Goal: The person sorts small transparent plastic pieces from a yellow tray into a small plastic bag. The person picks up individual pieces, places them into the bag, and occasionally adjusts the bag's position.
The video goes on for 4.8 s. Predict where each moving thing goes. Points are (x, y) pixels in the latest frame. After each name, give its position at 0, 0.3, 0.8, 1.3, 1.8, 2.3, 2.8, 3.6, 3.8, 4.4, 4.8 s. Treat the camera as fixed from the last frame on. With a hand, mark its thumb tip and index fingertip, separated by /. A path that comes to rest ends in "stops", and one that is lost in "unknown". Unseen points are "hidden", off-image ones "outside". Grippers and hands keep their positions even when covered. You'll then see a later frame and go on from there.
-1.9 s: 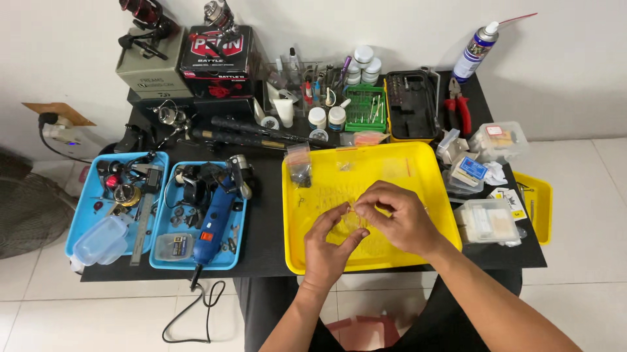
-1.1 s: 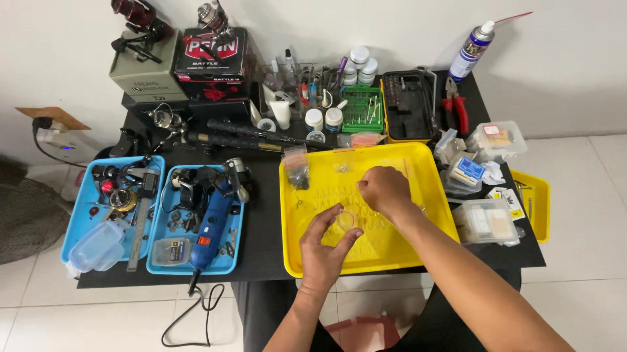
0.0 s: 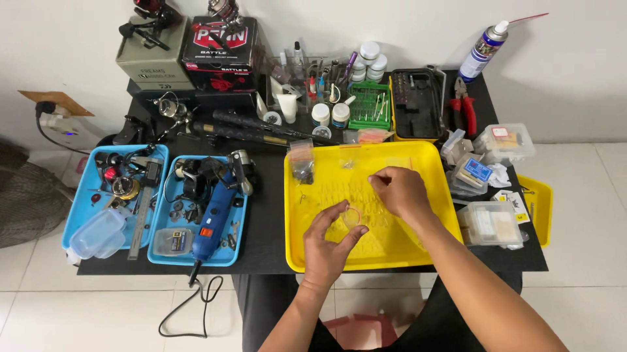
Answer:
small clear zip bag: (352, 217) (351, 219) (352, 218) (352, 218) (346, 214) (349, 216) (349, 217) (340, 212) (341, 212) (343, 212) (331, 210)
left hand: (364, 230)/(346, 204) (366, 231)/(348, 205) (366, 231)/(347, 205) (366, 229)/(346, 203) (360, 224)/(342, 204) (363, 227)/(345, 204) (365, 229)/(345, 202) (355, 223)/(332, 200) (356, 223)/(334, 199) (356, 222)/(335, 199) (343, 216)/(324, 200)
right hand: (372, 179)/(374, 179) (359, 179)/(363, 190) (364, 184)/(360, 186) (362, 196)/(358, 198) (350, 178)/(366, 191) (360, 178)/(358, 178) (356, 205)/(352, 207) (345, 182)/(353, 186) (350, 172)/(346, 172) (360, 184)/(355, 186) (342, 178)/(358, 191)

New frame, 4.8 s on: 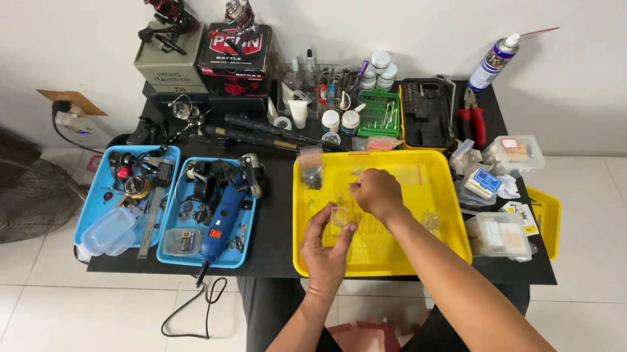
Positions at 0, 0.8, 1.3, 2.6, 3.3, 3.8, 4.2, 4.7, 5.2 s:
small clear zip bag: (340, 217) (348, 220) (331, 216) (341, 218) (317, 212) (318, 212) (321, 212) (330, 212) (336, 215)
left hand: (352, 223)/(333, 207) (361, 227)/(342, 208) (345, 224)/(324, 207) (355, 225)/(334, 206) (330, 219)/(313, 207) (330, 218)/(316, 208) (333, 219)/(318, 206) (344, 220)/(326, 206) (348, 222)/(328, 204)
right hand: (351, 185)/(366, 199) (350, 202)/(349, 205) (358, 184)/(360, 188) (348, 208)/(345, 208) (340, 190)/(347, 204) (345, 184)/(348, 194) (336, 185)/(347, 197) (336, 185)/(334, 187) (343, 205)/(339, 208)

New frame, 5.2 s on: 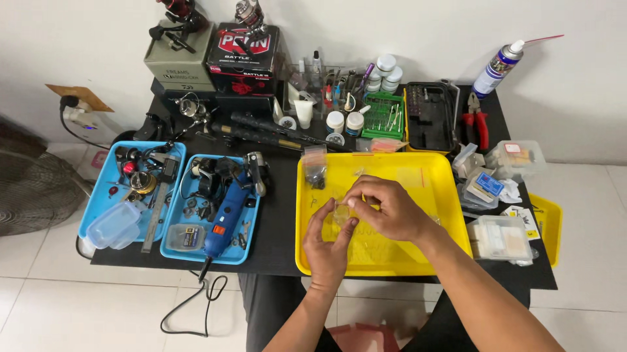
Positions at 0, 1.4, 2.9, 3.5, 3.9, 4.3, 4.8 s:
small clear zip bag: (341, 213) (339, 212) (347, 216) (364, 227) (385, 244) (393, 258) (401, 269)
left hand: (353, 220)/(333, 202) (352, 219)/(329, 198) (361, 223)/(339, 204) (375, 233)/(358, 213) (385, 243)/(382, 241) (401, 256)/(399, 252) (403, 268)/(402, 263)
right hand: (349, 202)/(344, 205) (345, 200)/(338, 197) (354, 200)/(350, 199) (373, 237)/(371, 227) (405, 248)/(401, 241) (411, 251)/(412, 257) (411, 267)/(413, 271)

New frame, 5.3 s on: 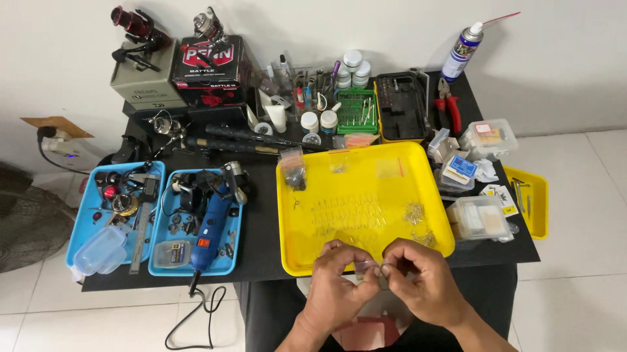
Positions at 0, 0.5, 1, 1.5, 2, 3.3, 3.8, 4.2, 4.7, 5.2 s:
small clear zip bag: (372, 274) (374, 240) (370, 226) (372, 229) (370, 237) (379, 244) (376, 238) (353, 206) (343, 165) (341, 165)
left hand: (375, 269)/(370, 270) (361, 235)/(359, 235) (364, 229)/(365, 220) (368, 234)/(367, 227) (360, 237)/(357, 234) (364, 244)/(362, 244) (362, 239)/(359, 239) (330, 213)/(331, 210) (315, 236)/(312, 233) (325, 239)/(324, 238)
right hand: (385, 266)/(390, 271) (386, 232)/(385, 231) (373, 227)/(374, 224) (377, 232)/(377, 231) (374, 239)/(377, 237) (375, 245)/(378, 243) (388, 236)/(392, 237) (373, 200)/(370, 197) (349, 159)/(351, 154) (355, 163)/(356, 152)

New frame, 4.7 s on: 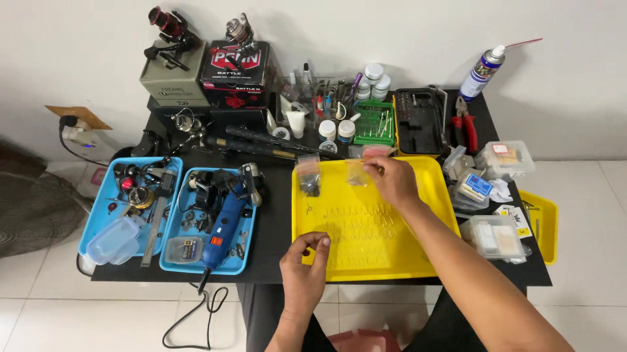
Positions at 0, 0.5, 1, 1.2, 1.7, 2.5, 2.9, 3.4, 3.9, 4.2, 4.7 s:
small clear zip bag: (407, 180) (407, 180) (407, 180) (407, 180) (401, 186) (372, 217) (373, 214) (373, 238) (375, 245) (374, 238) (366, 231)
left hand: (327, 242)/(324, 239) (337, 245)/(336, 244) (338, 244)/(337, 242) (337, 243)/(336, 241) (342, 243)/(342, 243) (362, 221)/(362, 200) (371, 230)/(368, 228) (371, 249)/(370, 245) (372, 242)/(364, 251) (371, 237)/(367, 243) (368, 240)/(366, 242)
right hand: (364, 167)/(365, 163) (370, 172)/(371, 162) (400, 146)/(387, 146) (393, 151)/(385, 155) (405, 192)/(405, 192) (377, 225)/(370, 224) (370, 239)/(369, 237) (379, 250)/(376, 245) (381, 242)/(380, 239) (381, 232)/(381, 233) (382, 232)/(375, 240)

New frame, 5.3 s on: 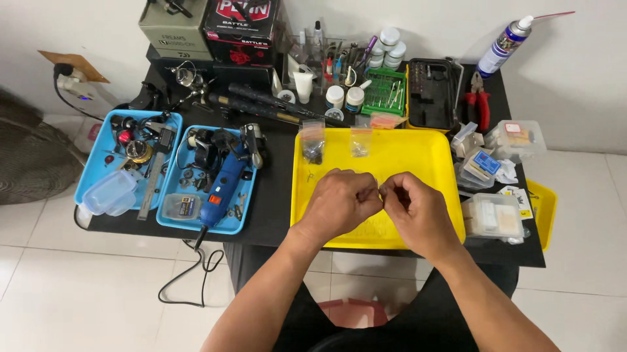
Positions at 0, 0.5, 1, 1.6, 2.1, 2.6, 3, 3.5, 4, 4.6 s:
small clear zip bag: (380, 192) (376, 197) (383, 192) (398, 202) (397, 194) (387, 197) (379, 192) (380, 219) (378, 267) (393, 191)
left hand: (375, 195)/(365, 200) (368, 201)/(359, 206) (378, 208)/(385, 175) (406, 214)/(404, 190) (404, 209)/(402, 184) (400, 212)/(398, 184) (383, 213)/(383, 171) (379, 239)/(388, 201) (385, 284)/(392, 249) (400, 209)/(402, 181)
right hand: (387, 190)/(384, 191) (379, 198)/(385, 202) (378, 197)/(387, 195) (390, 206)/(399, 191) (390, 194)/(400, 179) (398, 188)/(394, 195) (414, 203)/(411, 188) (388, 234)/(380, 229) (398, 282)/(384, 275) (412, 189)/(388, 199)

